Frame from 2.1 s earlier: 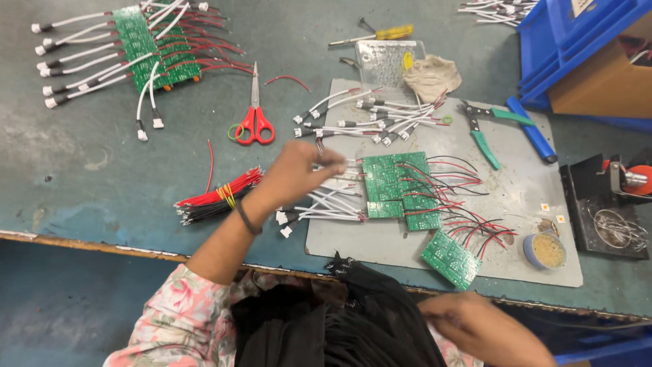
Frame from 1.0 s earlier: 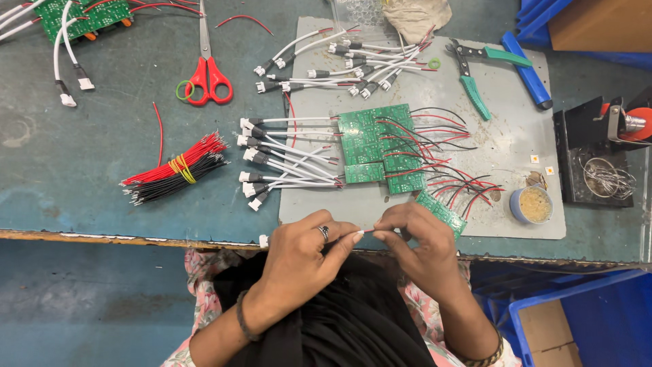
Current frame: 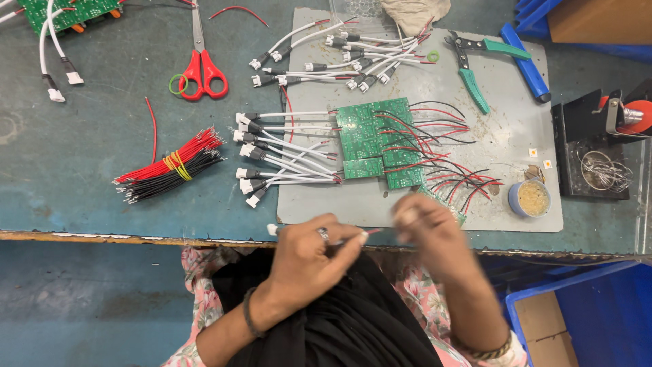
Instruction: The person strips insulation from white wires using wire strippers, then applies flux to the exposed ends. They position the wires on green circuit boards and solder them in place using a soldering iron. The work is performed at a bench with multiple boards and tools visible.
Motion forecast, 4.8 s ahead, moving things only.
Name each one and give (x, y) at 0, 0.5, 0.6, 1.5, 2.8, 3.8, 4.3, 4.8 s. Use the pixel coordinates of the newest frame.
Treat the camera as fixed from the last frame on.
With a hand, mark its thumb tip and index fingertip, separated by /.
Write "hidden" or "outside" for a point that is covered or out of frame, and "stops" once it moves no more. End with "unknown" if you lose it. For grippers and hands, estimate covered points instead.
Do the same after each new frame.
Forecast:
green-handled wire stripper: (474, 57) (474, 57) (474, 57) (388, 246) (359, 264) stops
white cable with connector: (324, 231) (307, 230) (298, 234) (266, 254) (292, 257) (299, 254) (302, 252) (305, 249)
left hand: (359, 238)/(359, 232) (339, 225)/(336, 222) (332, 224)/(330, 220) (331, 235)/(332, 228) (340, 239)/(342, 241) stops
right hand: (403, 212)/(399, 216) (511, 52)/(517, 42) (484, 57)/(499, 23) (398, 279)/(375, 211) (368, 300)/(351, 238) (360, 297)/(341, 246) stops

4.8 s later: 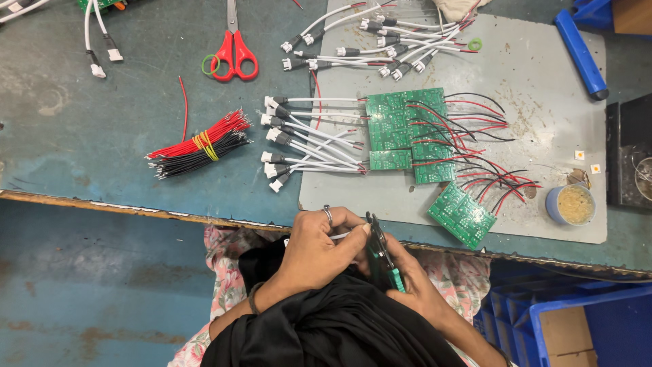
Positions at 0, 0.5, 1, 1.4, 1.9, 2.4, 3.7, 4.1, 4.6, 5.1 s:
green-handled wire stripper: (381, 257) (417, 249) (414, 247) (405, 242) (434, 216) (473, 159) (434, 219) (393, 247) (388, 247) (388, 249)
white cable with connector: (331, 236) (316, 204) (305, 210) stops
white cable with connector: hidden hidden (324, 137) (325, 118) (340, 117) (366, 166) (335, 228) stops
left hand: (365, 230)/(366, 233) (366, 215)/(368, 208) (347, 162)/(357, 153) (352, 124)/(352, 117) (393, 121)/(392, 116) (408, 175)/(417, 166) (370, 234)/(368, 227) (376, 227)/(378, 226) (369, 223)/(371, 224) (368, 224)/(370, 230)
right hand: (382, 293)/(366, 237) (415, 302)/(397, 230) (414, 300)/(395, 228) (410, 290)/(390, 227) (427, 269)/(419, 196) (434, 172)/(458, 143) (415, 255)/(411, 200) (390, 297)/(380, 218) (386, 296)/(372, 221) (386, 295)/(367, 229)

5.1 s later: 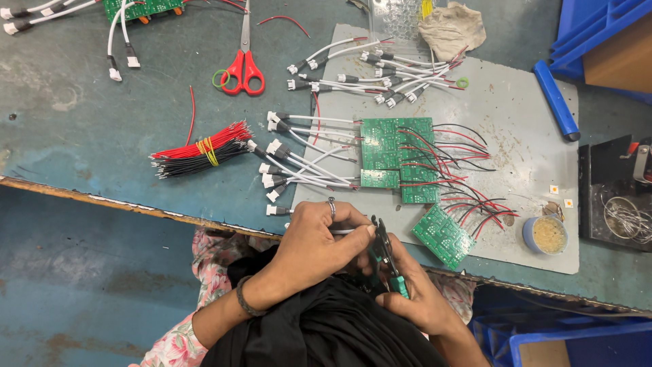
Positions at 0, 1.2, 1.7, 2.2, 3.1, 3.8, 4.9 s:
green-handled wire stripper: (385, 259) (379, 263) (383, 265) (380, 255) (413, 196) (385, 246) (365, 254)
white cable with connector: (336, 231) (332, 232) (328, 233) (327, 229) (326, 240) (308, 234) (310, 233)
left hand: (370, 229)/(371, 236) (363, 234)/(363, 238) (361, 238)/(364, 242) (358, 230)/(362, 227) (362, 255)/(359, 249) (346, 231)/(348, 229) (344, 228)/(343, 233)
right hand: (382, 303)/(366, 240) (386, 303)/(364, 239) (384, 306)/(362, 257) (371, 292)/(362, 247) (438, 217)/(413, 214) (389, 288)/(368, 223) (376, 306)/(348, 241)

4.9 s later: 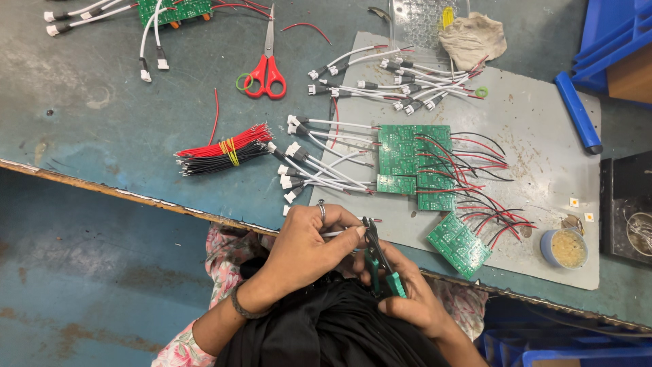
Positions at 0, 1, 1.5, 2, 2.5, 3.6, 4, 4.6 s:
green-handled wire stripper: (379, 259) (379, 261) (410, 256) (426, 259) (423, 255) (422, 252) (422, 251) (425, 272)
white cable with connector: (326, 234) (324, 237) (322, 239) (321, 231) (321, 234) (329, 246) (331, 246) (345, 255)
left hand: (360, 231)/(359, 236) (359, 234)/(358, 238) (353, 241)/(357, 240) (362, 245)/(362, 237) (360, 245)/(361, 240) (360, 241)/(362, 235) (361, 240)/(360, 232) (374, 259)/(375, 263)
right hand: (389, 311)/(362, 245) (383, 305)/(359, 249) (413, 312)/(380, 236) (420, 317)/(398, 239) (422, 315)/(397, 237) (417, 313)/(395, 235) (413, 296)/(401, 221) (394, 260)/(407, 247)

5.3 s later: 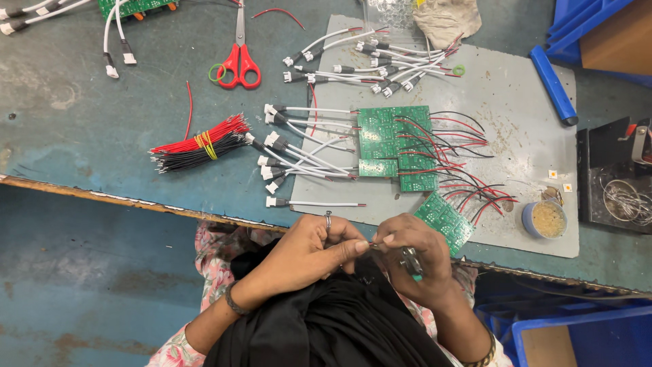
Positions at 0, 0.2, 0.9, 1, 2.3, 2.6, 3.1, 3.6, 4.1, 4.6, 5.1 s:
green-handled wire stripper: (410, 261) (411, 261) (431, 235) (433, 236) (459, 233) (449, 241) (410, 246) (423, 236) (414, 227) (423, 221) (386, 262)
white cable with connector: (334, 245) (335, 245) (242, 204) (230, 198) (326, 198) stops
white cable with connector: (289, 163) (289, 163) (289, 163) (289, 163) (304, 132) (321, 213) (323, 226) (331, 238) (333, 246) (332, 242) (332, 237)
left hand: (362, 245)/(363, 255) (366, 247)/(365, 253) (293, 197)/(292, 188) (272, 189)/(273, 178) (319, 131)/(322, 112) (370, 218)/(375, 208) (361, 233)/(364, 226) (367, 248)/(370, 239) (364, 253)/(368, 248) (365, 244)/(366, 242) (368, 234)/(373, 230)
right hand: (379, 246)/(389, 236) (377, 244)/(392, 236) (401, 252)/(413, 212) (402, 256)/(414, 213) (422, 239)/(442, 212) (406, 238)/(430, 220) (377, 242)/(399, 221) (387, 245)/(400, 226) (386, 244)/(391, 221) (407, 246)/(403, 208) (393, 301)/(373, 236)

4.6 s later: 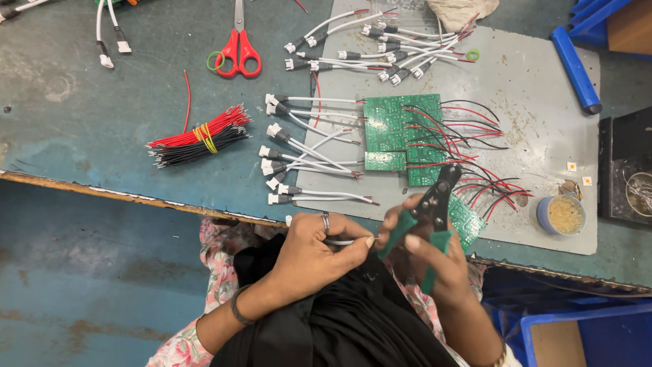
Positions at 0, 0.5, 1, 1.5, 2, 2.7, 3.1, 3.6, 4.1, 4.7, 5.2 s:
green-handled wire stripper: (428, 219) (389, 259) (384, 259) (384, 258) (382, 258) (384, 259) (384, 260) (420, 241) (436, 240) (456, 241) (433, 262)
left hand: (367, 243)/(368, 241) (370, 233)/(376, 228) (369, 227)/(369, 224) (370, 229)/(372, 229) (366, 230)/(370, 228) (368, 230)/(372, 231) (369, 231)/(371, 233) (371, 242)/(369, 243) (375, 246)/(374, 245) (369, 240)/(366, 237) (374, 243)/(372, 239)
right hand: (411, 245)/(408, 205) (396, 299)/(376, 232) (384, 298)/(370, 231) (383, 296)/(367, 235) (382, 296)/(368, 236) (379, 292)/(365, 245) (388, 299)/(372, 233) (397, 254)/(405, 227) (402, 236)/(427, 220) (415, 245)/(439, 223) (397, 263)/(414, 243)

